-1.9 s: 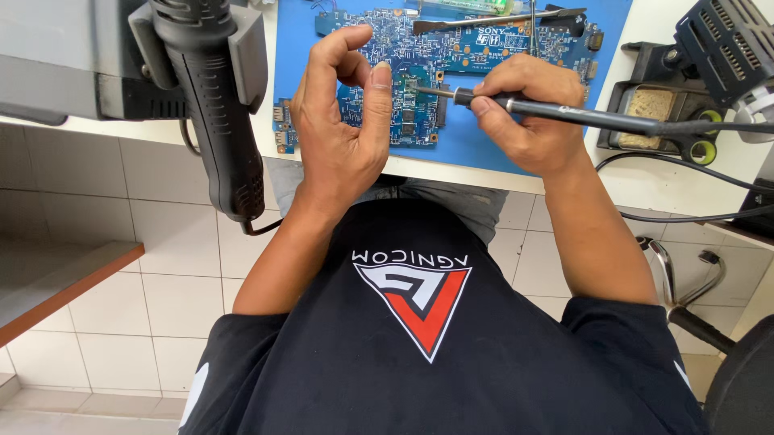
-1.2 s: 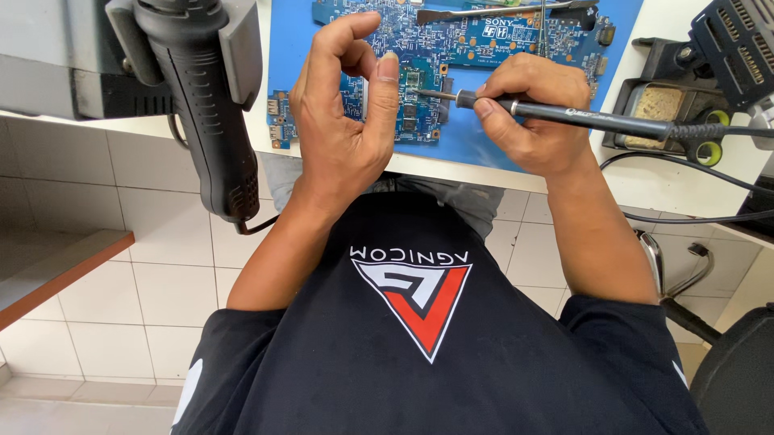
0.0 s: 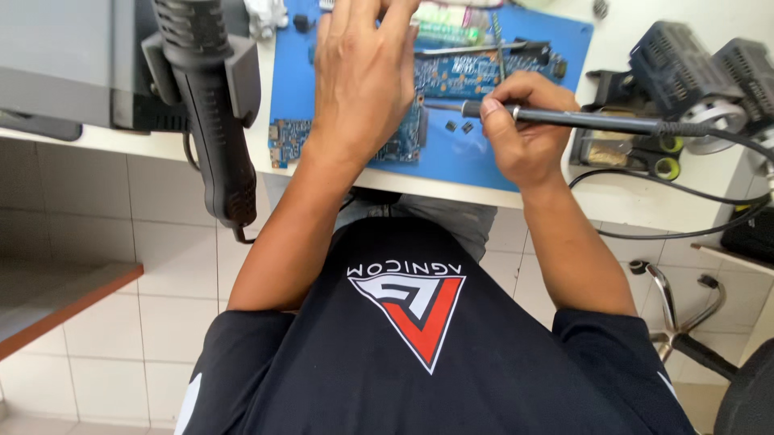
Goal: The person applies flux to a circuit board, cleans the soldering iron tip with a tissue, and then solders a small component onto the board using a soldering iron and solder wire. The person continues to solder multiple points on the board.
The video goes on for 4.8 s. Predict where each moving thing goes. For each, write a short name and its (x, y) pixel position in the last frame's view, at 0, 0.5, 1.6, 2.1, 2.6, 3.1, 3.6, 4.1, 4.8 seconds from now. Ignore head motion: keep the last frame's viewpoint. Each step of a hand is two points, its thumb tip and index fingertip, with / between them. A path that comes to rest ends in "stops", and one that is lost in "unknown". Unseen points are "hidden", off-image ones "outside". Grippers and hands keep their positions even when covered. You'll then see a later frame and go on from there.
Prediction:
black soldering iron: (568, 118) (585, 113) (568, 108) (568, 109) (568, 109) (558, 115) (528, 126) (522, 128) (519, 130)
clear flux syringe: (435, 30) (432, 35) (342, 89) (342, 107) (365, 97) (363, 93) (345, 109) (336, 103) (334, 98)
left hand: (402, 30)/(414, 0) (393, 27)/(404, 17) (337, 98)/(333, 76) (333, 102)/(360, 95) (358, 84)/(378, 93) (353, 79)/(377, 87) (319, 113)/(359, 82) (314, 109)/(347, 63) (312, 106)/(344, 67)
right hand: (488, 101)/(490, 107) (511, 90)/(508, 95) (514, 89)/(512, 94) (513, 89)/(512, 95) (509, 90)/(510, 93) (488, 101)/(491, 105) (447, 121)/(453, 118) stops

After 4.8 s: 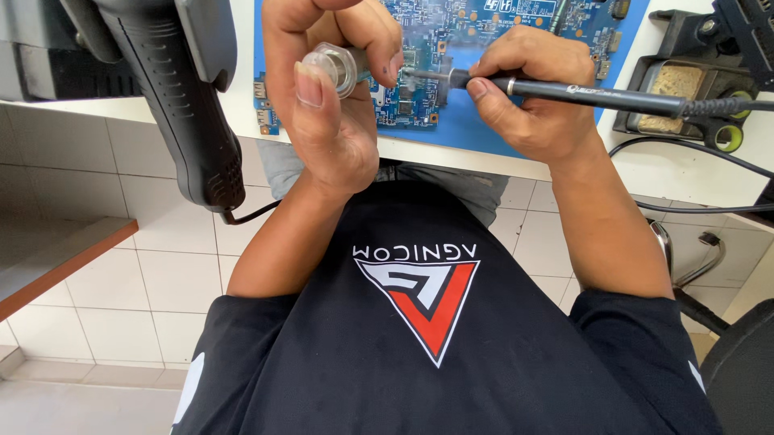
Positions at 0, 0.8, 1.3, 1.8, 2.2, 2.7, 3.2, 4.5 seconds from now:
left hand: (309, 74)/(353, 10) (310, 73)/outside (300, 75)/(351, 3) (302, 78)/outside (302, 76)/(353, 3) (302, 76)/(353, 7) (291, 79)/(338, 14) (293, 77)/(338, 23)

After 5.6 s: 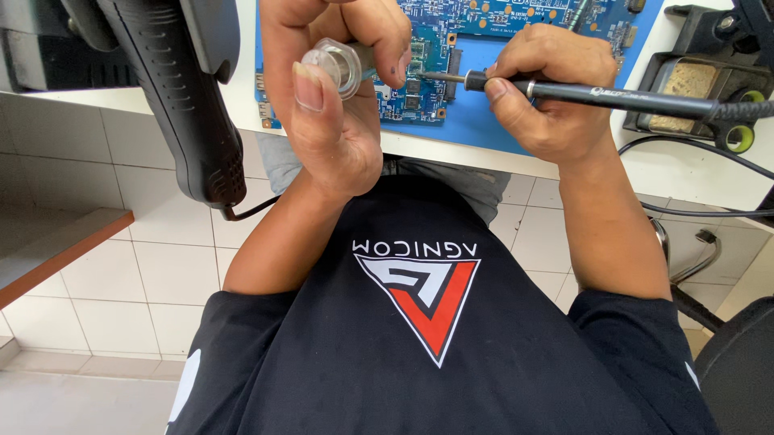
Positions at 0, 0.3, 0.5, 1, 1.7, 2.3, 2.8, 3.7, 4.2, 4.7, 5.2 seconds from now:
black soldering iron: (585, 94) (582, 96) (582, 96) (575, 95) (581, 96) (576, 93) (566, 94) (624, 85) (680, 84) (687, 55) (686, 44)
clear flux syringe: (350, 65) (348, 65) (346, 65) (343, 65) (343, 65) (341, 62) (342, 61) (355, 18) outside outside outside
left hand: (308, 78)/(353, 13) (309, 73)/(358, 9) (304, 74)/(353, 5) (304, 74)/(353, 11) (304, 77)/(357, 9) (302, 74)/(353, 12) (300, 74)/(354, 2) (354, 31)/outside outside outside outside
right hand: (490, 79)/(495, 83) (486, 78)/(493, 82) (486, 79)/(492, 83) (479, 81)/(487, 82) (489, 80)/(492, 81) (483, 74)/(490, 70) (478, 74)/(486, 70) (543, 56)/(554, 31) (601, 35)/(616, 8) (620, 6)/outside outside

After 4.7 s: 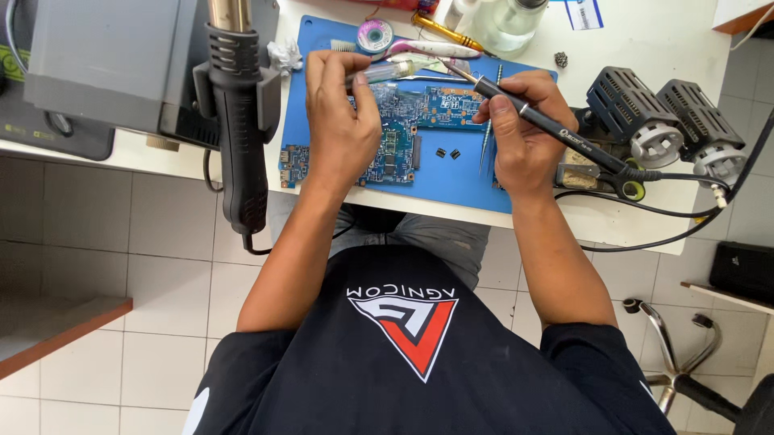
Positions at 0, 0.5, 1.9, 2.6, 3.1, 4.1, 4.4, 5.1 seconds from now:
black soldering iron: (544, 122) (543, 117) (571, 62) (591, 41) (608, 51) (584, 69) (586, 73) (590, 81)
white tissue: hidden hidden outside outside outside (425, 104) (444, 107) (502, 133)
left hand: (356, 78)/(368, 69) (363, 74)/(375, 58) (419, 14)/(400, 2) outside outside (353, 72)/(373, 59) (390, 78)/(430, 67) (507, 146)/(489, 63)
right hand: (499, 99)/(501, 89) (499, 94)/(499, 84) (551, 25)/(541, 17) (571, 0)/outside (601, 7)/outside (559, 51)/(553, 7) (561, 48)/(553, 13) (579, 68)/(558, 38)

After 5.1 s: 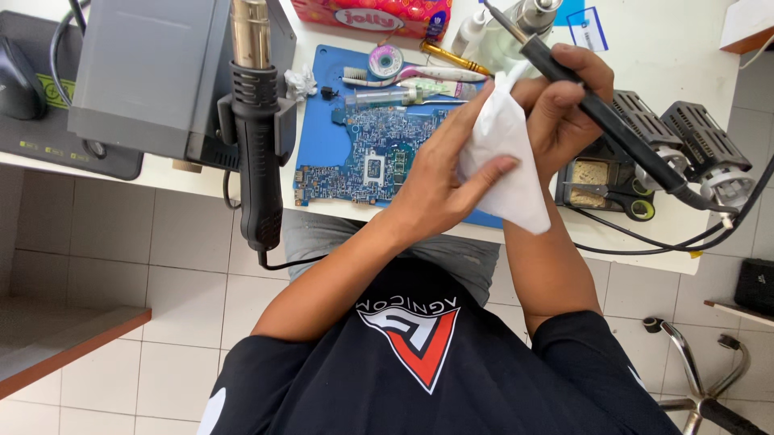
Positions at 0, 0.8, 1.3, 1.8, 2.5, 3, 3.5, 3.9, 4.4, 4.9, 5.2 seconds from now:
black soldering iron: (587, 101) (595, 111) (601, 109) (589, 143) (575, 148) (538, 138) (480, 139) (471, 126) (461, 163) (438, 181) (481, 164)
white tissue: (503, 151) (433, 118) (390, 106) (405, 140) (404, 135) (374, 134) (368, 134) stops
left hand: (510, 162)/(491, 85) (413, 132)/(437, 80) (371, 122)/(390, 118) (389, 137)/(403, 114) (390, 139)/(389, 124) (364, 143)/(363, 140) (355, 146)/(354, 141) (354, 148)/(355, 141) (355, 154)/(354, 135) (353, 147)/(354, 144) (352, 146)/(353, 145)
right hand: (575, 91)/(556, 62) (567, 99)/(558, 54) (576, 87)/(556, 59) (569, 125)/(548, 99) (552, 137)/(537, 125) (506, 126)/(488, 121) (416, 142)/(422, 133) (422, 129)/(423, 128) (408, 157)/(414, 143) (400, 172)/(394, 164) (425, 163)/(429, 147)

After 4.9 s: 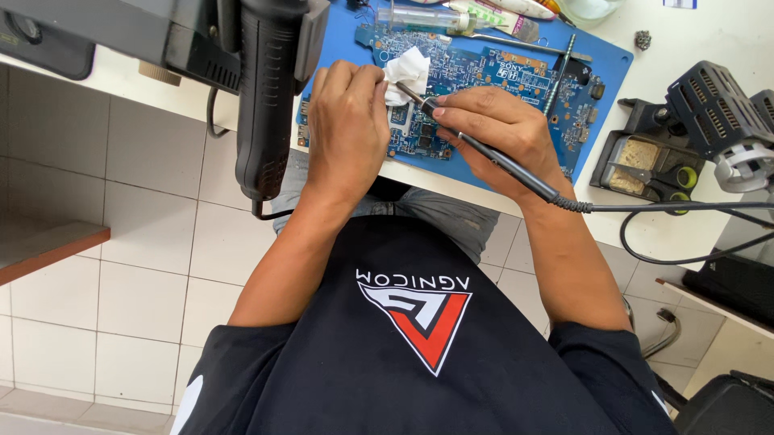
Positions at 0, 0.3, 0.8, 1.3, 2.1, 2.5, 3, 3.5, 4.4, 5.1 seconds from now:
black soldering iron: (484, 147) (542, 135) (537, 71) (633, 85) (609, 86) (628, 84) (576, 132) (552, 141) (548, 145) (537, 150)
white tissue: (406, 74) (404, 75) (406, 77) (421, 14) (349, 5) stops
left hand: (380, 86)/(381, 82) (380, 85)/(380, 83) (381, 88)/(380, 90) (389, 43)/(390, 46) (353, 43)/(335, 7) (369, 59)/(342, 15) (379, 89)/(390, 60) (387, 83)/(394, 64) (390, 85)/(400, 57) (416, 77)/(419, 51)
right hand: (438, 129)/(435, 118) (472, 122)/(482, 102) (467, 65)/(467, 73) (574, 60)/(566, 60) (567, 70)/(559, 65) (585, 64)/(571, 66) (504, 117)/(507, 105) (490, 124)/(489, 108) (481, 121)/(479, 124) (479, 128)/(476, 127)

